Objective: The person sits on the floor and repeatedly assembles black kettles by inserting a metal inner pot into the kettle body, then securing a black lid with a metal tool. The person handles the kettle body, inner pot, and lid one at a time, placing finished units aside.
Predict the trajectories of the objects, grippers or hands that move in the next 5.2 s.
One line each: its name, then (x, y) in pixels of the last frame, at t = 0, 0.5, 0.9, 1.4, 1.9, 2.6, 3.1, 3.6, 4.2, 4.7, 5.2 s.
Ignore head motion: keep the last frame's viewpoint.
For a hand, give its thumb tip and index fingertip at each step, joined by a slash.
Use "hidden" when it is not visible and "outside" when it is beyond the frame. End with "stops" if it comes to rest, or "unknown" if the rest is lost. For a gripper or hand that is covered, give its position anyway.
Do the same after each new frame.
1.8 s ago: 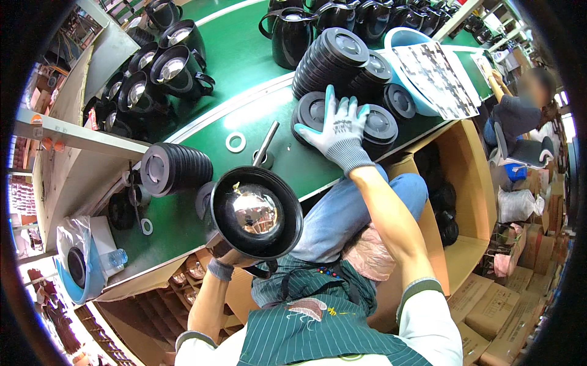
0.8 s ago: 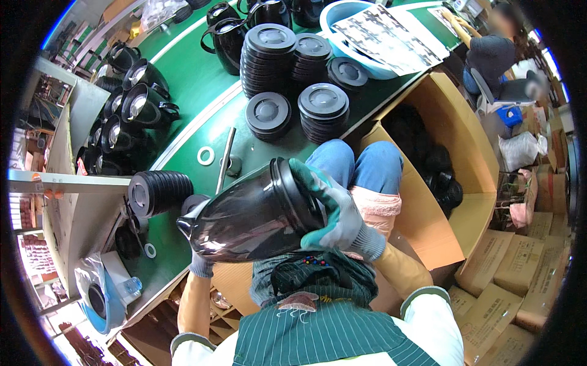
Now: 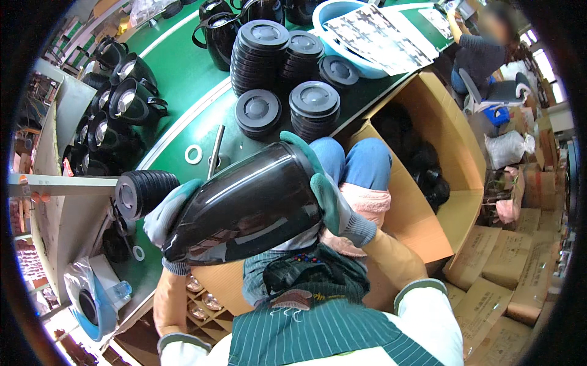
black kettle body: (243, 206) (250, 209) (240, 221) (239, 203) (244, 199) (252, 205) (348, 208) (356, 223) (322, 245) (326, 261) (326, 261)
round black base lid: (310, 183) (316, 196) (298, 212) (307, 191) (311, 191) (329, 184) (355, 192) (378, 198) (324, 218) (327, 240) (327, 240)
metal T-handle tool: (216, 154) (216, 154) (216, 154) (216, 154) (216, 154) (216, 154) (216, 154) (216, 154) (303, 161) (356, 216) (343, 224)
left hand: (199, 215)/(197, 199) (216, 211)/(210, 189) (232, 223)/(235, 204) (205, 199)/(207, 184) (212, 198)/(210, 178) (215, 196)/(212, 172) (332, 254)/(347, 175) (249, 170)/(232, 151) (290, 194)/(287, 155) (342, 229)/(336, 203) (360, 190)/(364, 186)
right hand: (304, 185)/(295, 129) (286, 240)/(288, 153) (289, 285)/(259, 206) (322, 239)/(318, 153) (318, 226)/(315, 144) (346, 186)/(324, 145) (361, 201)/(358, 173) (379, 230)/(370, 184) (395, 201)/(355, 165) (394, 182)/(374, 176) (350, 295)/(358, 281)

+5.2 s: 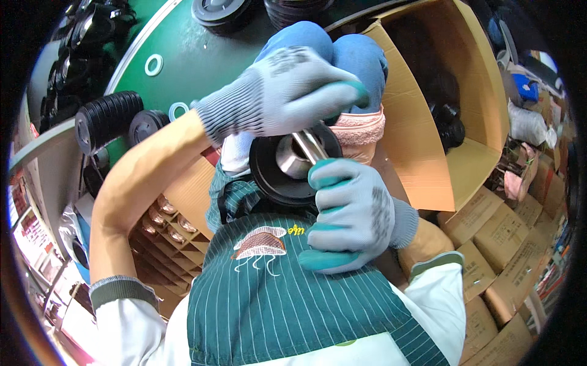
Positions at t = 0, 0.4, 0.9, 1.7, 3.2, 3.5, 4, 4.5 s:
black kettle body: (289, 203) (289, 203) (289, 203) (289, 203) (315, 135) (243, 47) hidden outside
round black base lid: (289, 167) (289, 167) (289, 167) (289, 167) (389, 135) (319, 14) hidden hidden
metal T-handle tool: (307, 151) (300, 151) (295, 158) (324, 90) (174, 55) stops
left hand: (346, 97)/(357, 93) (396, 142)/(406, 134) (309, 157)/(274, 139) (319, 163)/(298, 111) (179, 81)/(139, 57) (192, 154)/(127, 109) unknown
right hand: (313, 254)/(327, 237) (258, 260)/(244, 234) (400, 235)/(350, 186) (346, 64)/(332, 70) (331, 207)/(392, 113) (332, 31)/(299, 25) (294, 22)/(235, 29) (285, 44)/(243, 56)

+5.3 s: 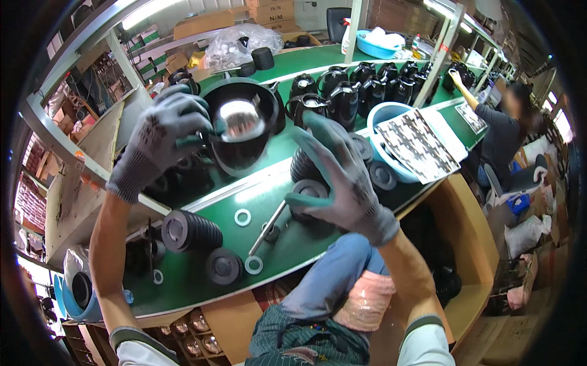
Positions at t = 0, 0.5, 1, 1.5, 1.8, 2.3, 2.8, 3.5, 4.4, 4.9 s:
black kettle body: (238, 125) (307, 269) (265, 269) (262, 269) (273, 278) (288, 286) (293, 281) (293, 275) (306, 269) (312, 278)
round black base lid: (308, 194) (308, 194) (308, 194) (306, 204) (314, 259) (341, 287) (352, 279) (352, 279) (359, 272) (393, 298)
left hand: (203, 141)/(209, 126) (257, 304)/(255, 284) (245, 275)/(246, 259) (258, 280)/(269, 269) (278, 292)/(288, 279) (290, 296)/(308, 282) (287, 299)/(303, 282) (275, 265)/(276, 249) (290, 267)/(300, 250) (300, 265)/(304, 249)
right hand: (304, 203)/(303, 147) (332, 293)/(345, 265) (311, 231)/(320, 218) (293, 230)/(314, 190) (311, 304)/(306, 244) (332, 336)/(333, 277) (348, 315)/(349, 257) (353, 279)/(351, 254) (352, 271)/(355, 250) (391, 315)/(394, 260)

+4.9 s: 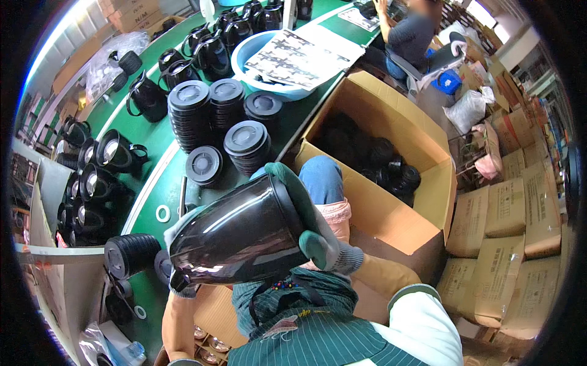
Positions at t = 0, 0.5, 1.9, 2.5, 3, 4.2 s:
metal T-handle tool: (182, 197) (182, 197) (283, 231) (262, 220) (280, 246) (253, 200)
black kettle body: (235, 236) (318, 218) (290, 270) stops
round black base lid: (292, 215) (331, 183) (284, 251) (284, 251) (284, 251) (284, 245)
left hand: (204, 230)/(202, 212) (256, 251)/(243, 214) (265, 215)/(266, 210) (328, 190)/(335, 181) (290, 237)/(268, 239) (254, 238)/(241, 197)
right hand: (300, 236)/(277, 174) (337, 195)/(312, 173) (332, 223)/(311, 241) (262, 307)/(264, 292) (344, 188)/(313, 180) (306, 238)/(302, 206)

